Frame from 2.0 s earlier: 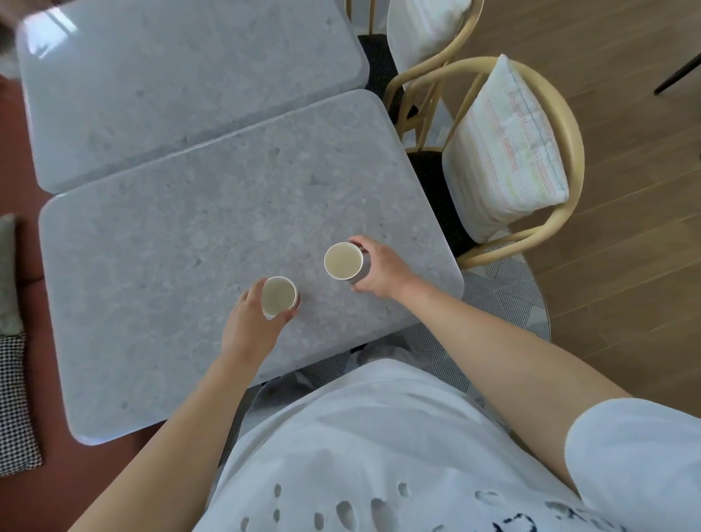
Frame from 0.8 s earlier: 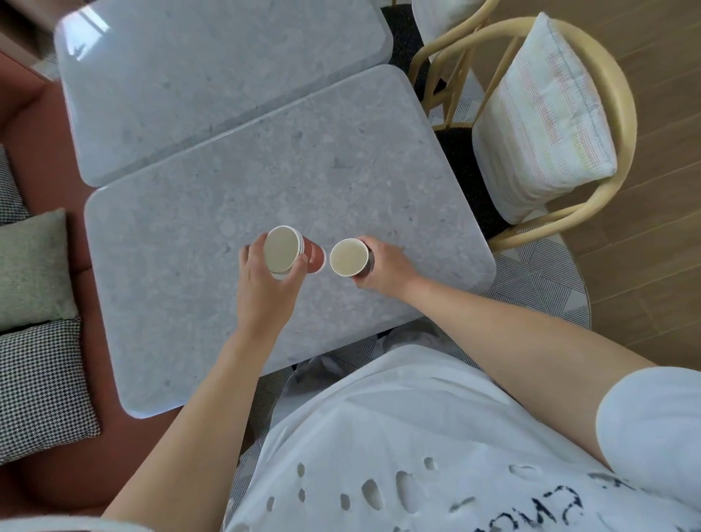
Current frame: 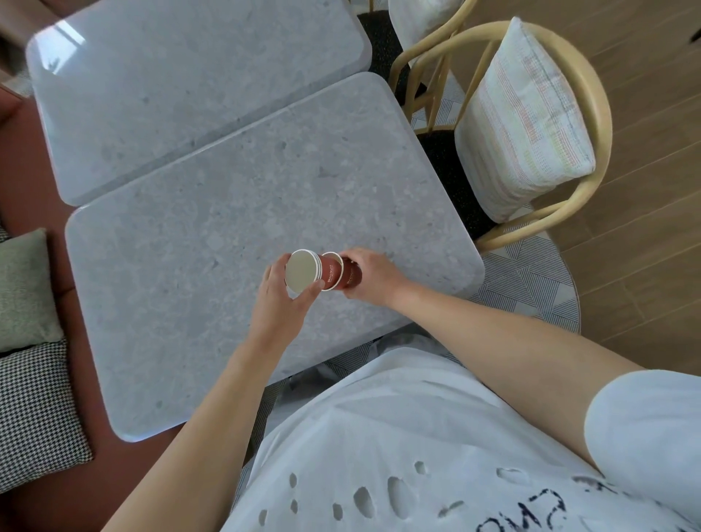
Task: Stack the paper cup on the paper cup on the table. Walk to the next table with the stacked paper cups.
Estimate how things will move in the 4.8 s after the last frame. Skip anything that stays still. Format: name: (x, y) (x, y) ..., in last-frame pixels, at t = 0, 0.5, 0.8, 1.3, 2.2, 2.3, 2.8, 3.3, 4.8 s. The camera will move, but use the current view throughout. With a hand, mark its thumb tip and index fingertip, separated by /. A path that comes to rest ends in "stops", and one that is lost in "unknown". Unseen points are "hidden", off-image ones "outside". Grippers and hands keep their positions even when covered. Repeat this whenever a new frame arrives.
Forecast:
stack of red paper cups: (309, 271) (316, 275) (319, 274) (325, 270) (324, 272) (321, 276) (264, 318) outside hidden
red paper cup: (342, 272) (342, 272) (342, 272) (363, 261) (361, 254) (356, 259) (263, 365) outside hidden
left hand: (321, 279)/(291, 256) (329, 285)/(305, 258) (335, 287)/(315, 260) (339, 285)/(319, 256) (338, 287)/(317, 258) (332, 291)/(314, 263) (278, 332)/(245, 304) outside unknown
right hand: (343, 291)/(336, 262) (344, 293)/(335, 265) (344, 293)/(336, 264) (344, 291)/(338, 262) (345, 292)/(337, 261) (348, 294)/(336, 265) (298, 328)/(277, 302) outside/(154, 513) unknown

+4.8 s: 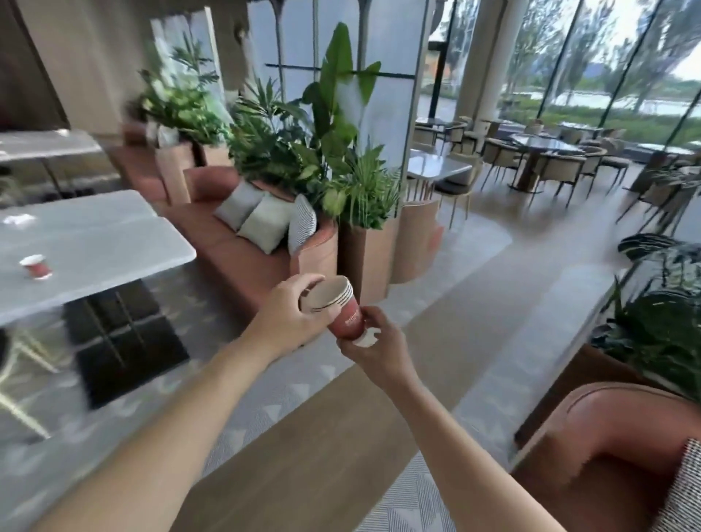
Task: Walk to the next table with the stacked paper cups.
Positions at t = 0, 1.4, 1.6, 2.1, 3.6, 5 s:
stack of red paper cups: (332, 301) outside outside outside outside outside
red paper cup: (346, 319) outside outside outside outside outside
left hand: (339, 308)/(327, 279) outside outside outside outside outside
right hand: (339, 345)/(350, 317) outside outside outside outside outside

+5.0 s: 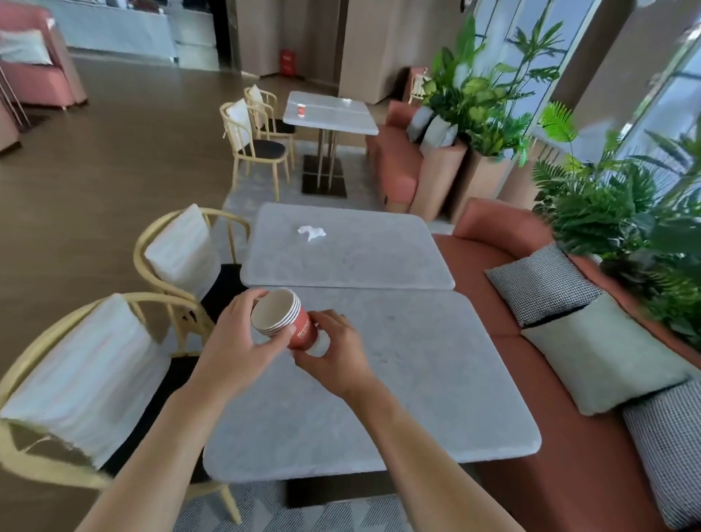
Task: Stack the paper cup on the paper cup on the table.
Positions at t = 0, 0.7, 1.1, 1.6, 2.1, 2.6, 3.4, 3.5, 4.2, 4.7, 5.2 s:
stack of red paper cups: (282, 315) (320, 272) (292, 303) (277, 349) (281, 374) (311, 404) (327, 398) (335, 388) (361, 396) (351, 395) (345, 399)
red paper cup: (300, 330) (331, 285) (301, 313) (285, 360) (291, 384) (321, 416) (340, 408) (348, 396) (374, 408) (363, 404) hidden
red paper cup: (333, 371) (333, 371) (333, 371) (333, 371) (335, 380) (359, 412) (365, 414) (365, 414) (365, 414) (365, 414) (358, 410)
left hand: (291, 330)/(273, 294) (327, 281)/(314, 258) (296, 314)/(286, 291) (285, 362)/(274, 338) (285, 389)/(277, 361) (310, 425)/(307, 390) (332, 417)/(323, 384) (340, 404)/(330, 374) (362, 414)/(360, 380) (352, 412)/(347, 379) (344, 418)/(345, 385)
right hand: (294, 352)/(305, 318) (336, 317)/(352, 291) (333, 344)/(356, 321) (319, 375)/(340, 344) (330, 387)/(337, 360) (369, 430)/(349, 400) (384, 445)/(382, 401) (382, 447)/(380, 407) (360, 446)/(369, 409) (358, 425)/(363, 408) (357, 426)/(356, 408)

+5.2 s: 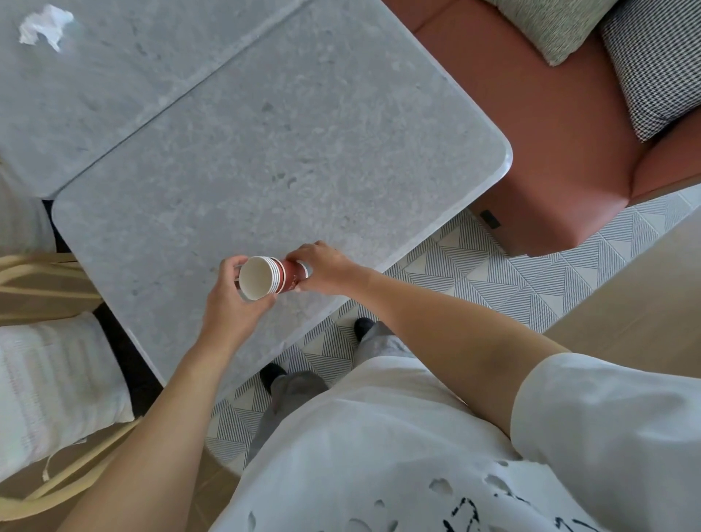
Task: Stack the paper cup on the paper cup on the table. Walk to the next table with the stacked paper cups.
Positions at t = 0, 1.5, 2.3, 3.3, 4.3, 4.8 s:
stack of red paper cups: (262, 277) (263, 273) outside outside outside outside
red paper cup: (287, 274) (282, 284) (29, 429) outside outside outside
left hand: (275, 298)/(250, 263) (286, 291)/(253, 261) (18, 446)/outside outside outside outside
right hand: (298, 287)/(288, 266) (292, 300)/(278, 263) (89, 403)/(63, 364) outside outside outside

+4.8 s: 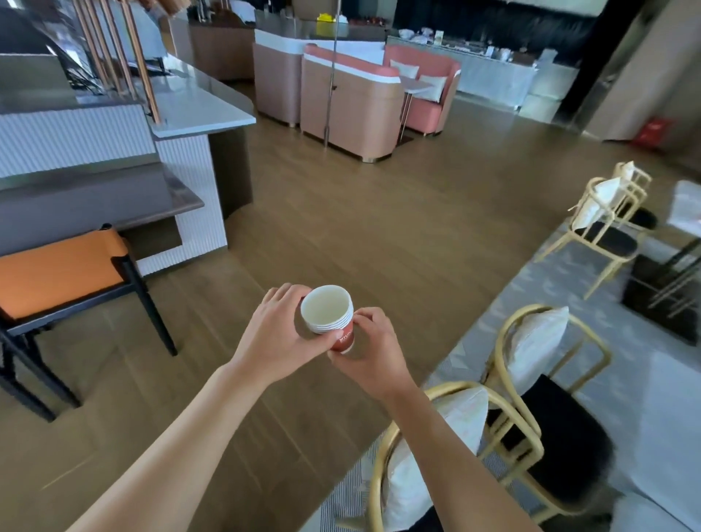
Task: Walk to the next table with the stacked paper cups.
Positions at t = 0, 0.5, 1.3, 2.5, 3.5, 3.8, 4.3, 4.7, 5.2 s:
stack of red paper cups: (328, 312) (266, 258) (311, 190) (405, 149) (481, 155) (516, 171) (559, 205) (585, 198) (598, 183)
red paper cup: (342, 338) (276, 280) (319, 206) (405, 159) (481, 165) (516, 181) (558, 214) (584, 205) (596, 189)
left hand: (336, 331)/(317, 299) (263, 267)/(255, 245) (314, 193)/(306, 179) (401, 143)/(405, 141) (480, 150)/(481, 149) (514, 169)/(518, 163) (558, 200)/(564, 198) (584, 190)/(591, 191) (597, 174)/(606, 176)
right hand: (330, 351)/(342, 324) (268, 293)/(284, 273) (314, 219)/(324, 206) (398, 169)/(412, 164) (473, 176)/(487, 173) (507, 191)/(522, 190) (546, 223)/(563, 223) (572, 213)/(589, 217) (585, 198)/(600, 200)

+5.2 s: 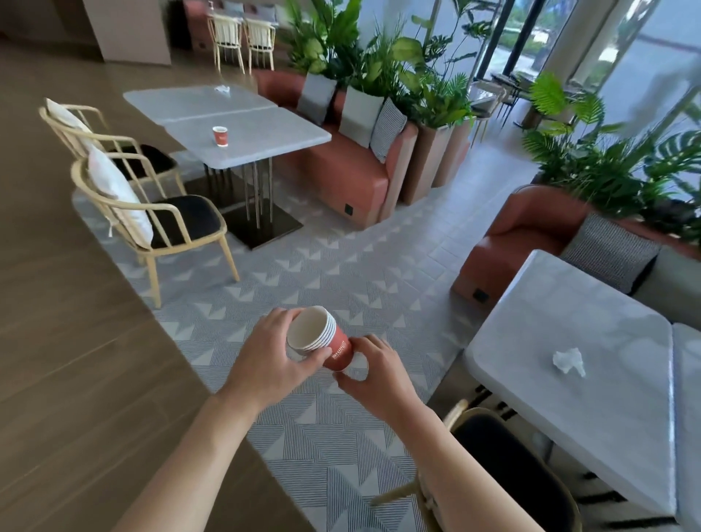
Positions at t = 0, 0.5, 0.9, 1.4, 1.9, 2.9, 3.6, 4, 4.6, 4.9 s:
stack of red paper cups: (314, 333) (352, 265) (397, 230) (445, 217) (469, 191) (509, 195) (585, 208) (618, 238) (664, 256) (663, 263)
red paper cup: (336, 351) (366, 283) (405, 246) (448, 233) (467, 204) (505, 205) (579, 218) (609, 247) (648, 259) (645, 263)
left hand: (329, 347)/(309, 311) (367, 268)/(346, 247) (413, 227)/(390, 213) (461, 213)/(443, 206) (478, 185)/(468, 184) (514, 187)/(513, 190) (592, 201)/(591, 203) (625, 231)/(625, 234) (665, 243)/(677, 254) (661, 247)/(676, 260)
right hand: (335, 373)/(343, 344) (360, 303)/(366, 286) (399, 262)/(403, 253) (441, 246)/(445, 245) (459, 213)/(465, 214) (494, 215)/(502, 216) (565, 229)/(572, 231) (594, 255)/(603, 257) (630, 265)/(641, 272) (626, 269)/(636, 276)

